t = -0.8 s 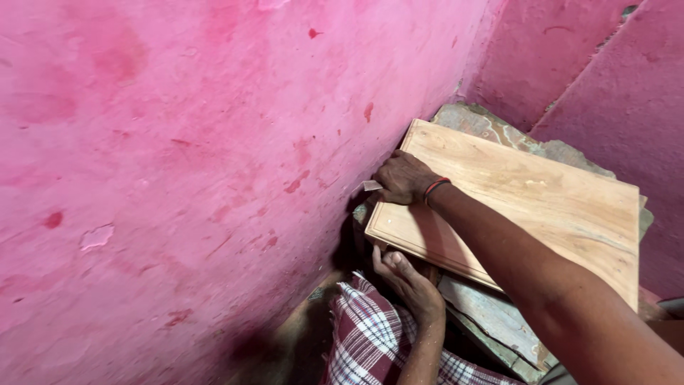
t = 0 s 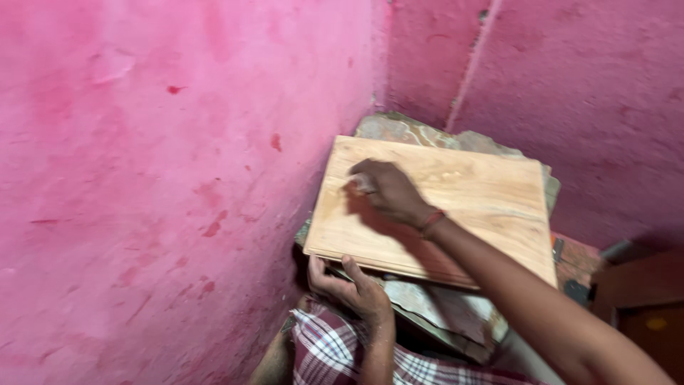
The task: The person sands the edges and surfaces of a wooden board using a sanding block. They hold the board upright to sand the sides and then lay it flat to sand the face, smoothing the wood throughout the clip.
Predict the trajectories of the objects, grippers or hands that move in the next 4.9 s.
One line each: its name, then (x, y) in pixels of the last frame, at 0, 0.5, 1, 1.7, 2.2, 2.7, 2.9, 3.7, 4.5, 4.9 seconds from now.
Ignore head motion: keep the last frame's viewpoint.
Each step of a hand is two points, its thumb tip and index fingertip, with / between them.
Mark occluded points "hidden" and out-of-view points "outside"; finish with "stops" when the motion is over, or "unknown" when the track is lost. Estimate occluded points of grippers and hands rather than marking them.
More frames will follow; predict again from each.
small folded piece of sandpaper: (362, 184) (555, 224) (565, 230) (557, 231) (556, 227) (559, 235) (560, 239) (551, 258) (544, 264) (543, 251)
left hand: (347, 253)/(320, 249) (458, 233)/(434, 207) (484, 232)/(456, 195) (517, 219)/(487, 178) (515, 217)/(485, 176) (514, 215)/(485, 173) (520, 209)/(490, 167) (528, 201)/(497, 160) (528, 204)/(497, 161) (530, 207)/(498, 163)
right hand: (363, 185)/(354, 173) (545, 214)/(538, 230) (557, 221)/(547, 240) (550, 220)/(539, 226) (546, 218)/(539, 225) (587, 217)/(557, 239) (565, 232)/(553, 238) (552, 230)/(551, 229) (545, 239)/(543, 239) (543, 223)/(540, 225)

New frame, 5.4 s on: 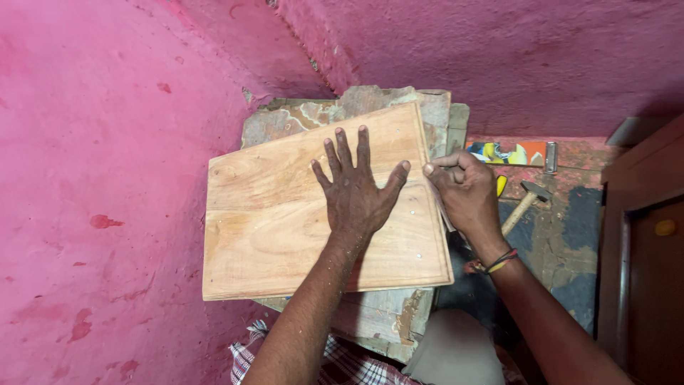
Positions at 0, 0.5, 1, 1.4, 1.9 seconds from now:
small folded piece of sandpaper: (440, 203) (435, 186) (441, 228) (412, 134) (409, 125)
right hand: (427, 170)/(432, 172) (425, 152)/(437, 159) (427, 189)/(434, 192) (403, 102)/(418, 107) (400, 95)/(412, 96)

